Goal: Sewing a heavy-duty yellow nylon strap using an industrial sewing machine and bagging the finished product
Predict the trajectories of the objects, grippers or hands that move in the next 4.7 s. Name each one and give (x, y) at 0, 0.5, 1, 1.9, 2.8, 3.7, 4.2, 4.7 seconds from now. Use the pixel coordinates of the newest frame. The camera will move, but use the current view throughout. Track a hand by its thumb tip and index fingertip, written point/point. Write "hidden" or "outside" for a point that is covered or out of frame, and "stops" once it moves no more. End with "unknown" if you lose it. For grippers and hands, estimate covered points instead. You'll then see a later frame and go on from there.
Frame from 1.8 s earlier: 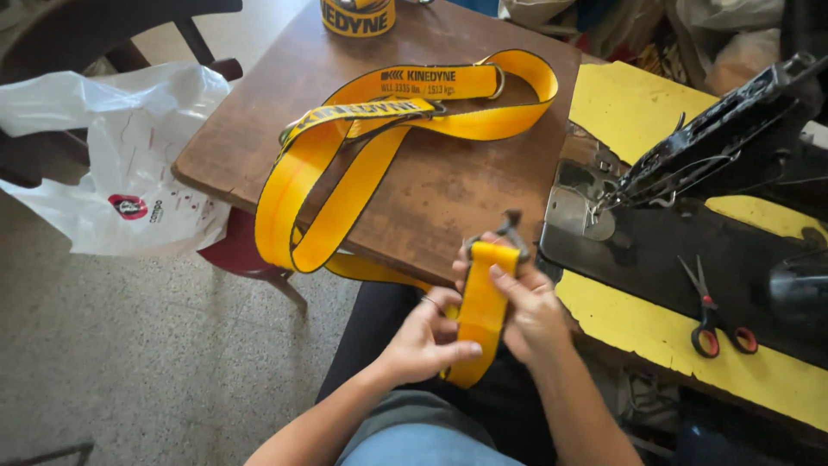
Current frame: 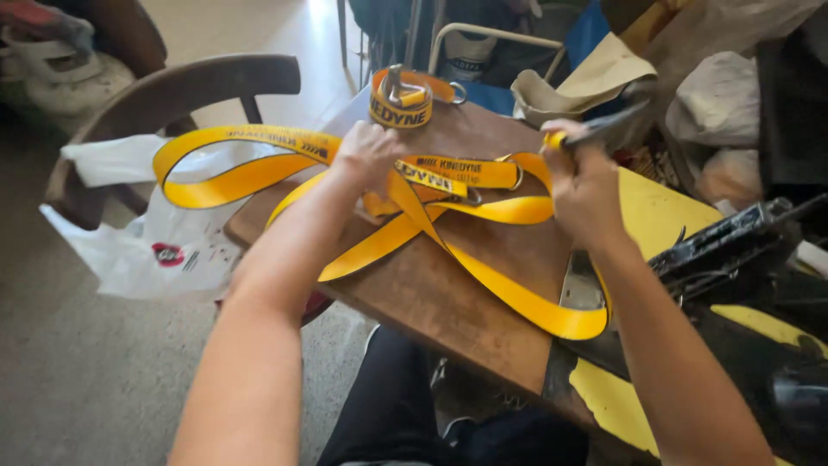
yellow nylon strap with dark hook: (388, 181) (454, 114) (482, 48) (340, 111) stops
yellow nylon strap with metal hook: hidden hidden hidden hidden (222, 263) (74, 73) (49, 121) (225, 165)
white plastic bag with red logo: (162, 227) (162, 227) (162, 227) (163, 220) (220, 255) (225, 197) (189, 141) (189, 141)
left hand: (385, 198)/(403, 159) (427, 28)/(428, 36) (475, 43)/outside (174, 191)/(110, 183) (228, 286)/(203, 274) outside/(6, 33) outside (163, 63)/(155, 79)
right hand: (545, 147)/(545, 129) (594, 7)/(588, 4) (489, 81)/(483, 85) (404, 205)/(402, 175) (239, 296)/(239, 251) (239, 239)/(253, 227) (165, 229)/(152, 199) (424, 236)/(431, 234)

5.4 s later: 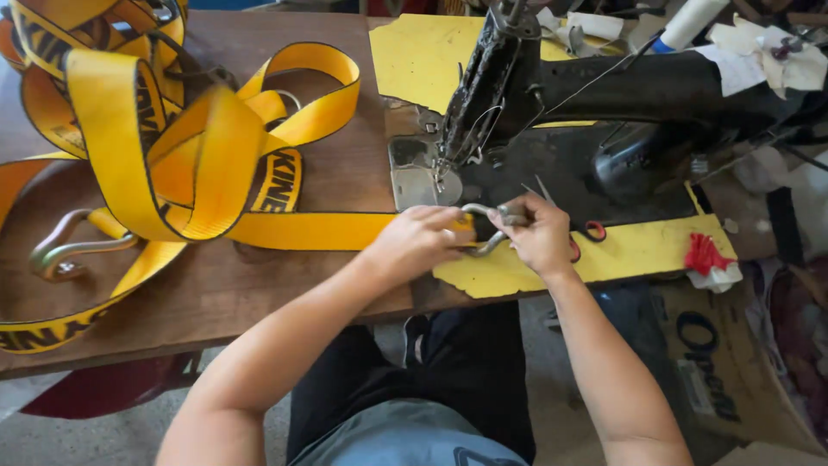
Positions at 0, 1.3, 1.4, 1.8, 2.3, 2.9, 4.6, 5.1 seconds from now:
yellow nylon strap with metal hook: (175, 168) (314, 196) stops
left hand: (461, 265)/(473, 240) (498, 266)/(491, 263) (495, 264)/(489, 260) (493, 254)/(487, 253) (494, 260)/(485, 254) (493, 266)/(488, 244) (492, 262)/(484, 224) (492, 261)/(485, 224)
right hand: (495, 217)/(507, 209) (506, 273)/(504, 239) (503, 269)/(502, 237) (507, 274)/(520, 248) (547, 192)/(547, 183) (533, 219)/(540, 202) unknown

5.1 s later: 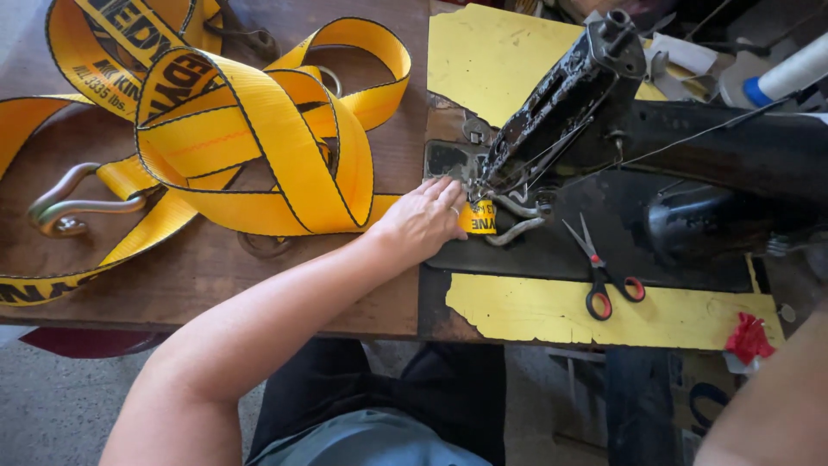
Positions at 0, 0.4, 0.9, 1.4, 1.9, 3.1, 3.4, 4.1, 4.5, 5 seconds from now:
yellow nylon strap with metal hook: (265, 149) (265, 149) (268, 151) (269, 148) (267, 148) (270, 142) (270, 140) (274, 128) stops
left hand: (472, 235)/(466, 193) (462, 237)/(461, 232) (469, 236)/(459, 234) (467, 236)/(458, 235) (468, 232)/(453, 232) (468, 223)/(462, 211) (469, 221)/(464, 207) (464, 205)/(468, 196) (463, 202)/(468, 185) (466, 199)/(468, 181)

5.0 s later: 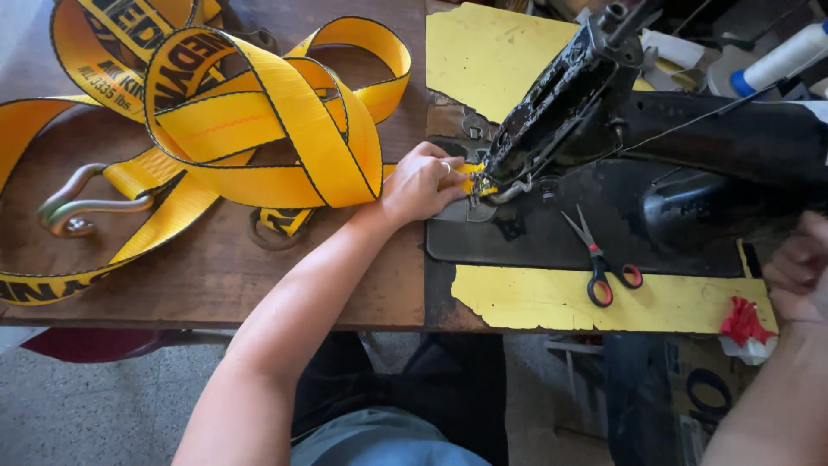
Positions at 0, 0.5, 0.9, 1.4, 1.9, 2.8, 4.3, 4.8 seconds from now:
yellow nylon strap with metal hook: (278, 123) (282, 129) (284, 141) (281, 145) (280, 145) (277, 153) stops
left hand: (465, 193)/(467, 175) (464, 204)/(469, 191) (466, 215)/(459, 193) (464, 222)/(452, 194) (466, 227)/(451, 204) (470, 228)/(455, 204) (473, 211)/(455, 189) (473, 207)/(453, 185)
right hand: (799, 218)/(810, 251) (808, 211)/(804, 240) (807, 216)/(799, 240) (807, 215)/(794, 237) outside/(792, 232) (784, 228)/(730, 252) (786, 230)/(738, 242) (786, 231)/(739, 242)

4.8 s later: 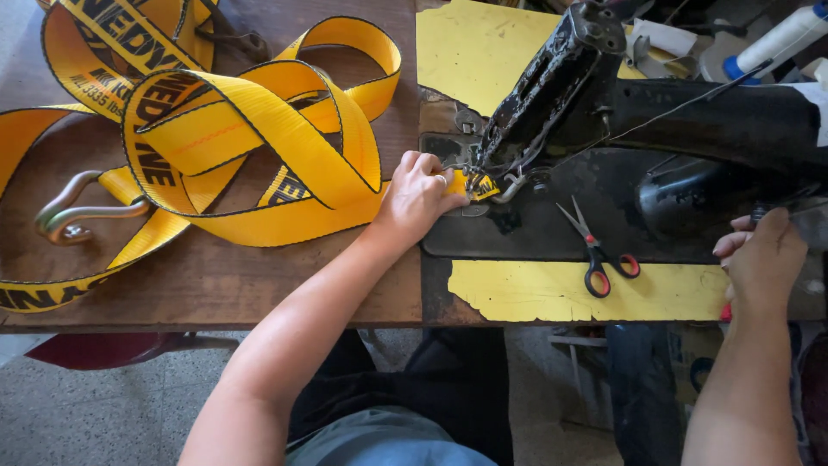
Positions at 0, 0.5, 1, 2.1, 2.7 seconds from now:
yellow nylon strap with metal hook: (265, 149) (263, 150) (257, 145) (261, 131) (304, 139)
left hand: (467, 200)/(447, 178) (454, 191)/(452, 179) (442, 190)/(438, 154) (433, 192)/(440, 167) (441, 191)/(445, 168)
right hand: (781, 213)/(735, 226) (783, 212)/(733, 226) (572, 238)/(576, 227) (447, 208)/(450, 207) (786, 334)/(780, 335)

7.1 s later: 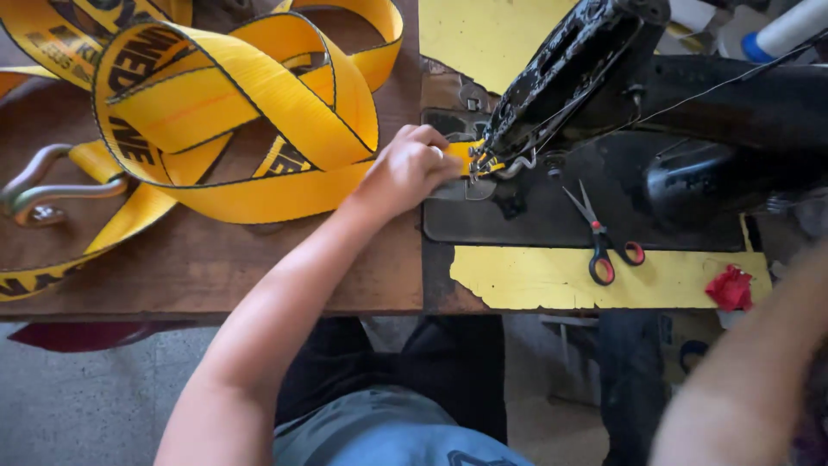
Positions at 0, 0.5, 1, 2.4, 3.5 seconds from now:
yellow nylon strap with metal hook: (246, 116) (246, 109) (351, 208) (355, 158) (348, 161)
left hand: (455, 171)/(455, 161) (384, 176)/(366, 162) (492, 293)/(497, 292) (445, 233)/(450, 181) (455, 227)/(443, 186)

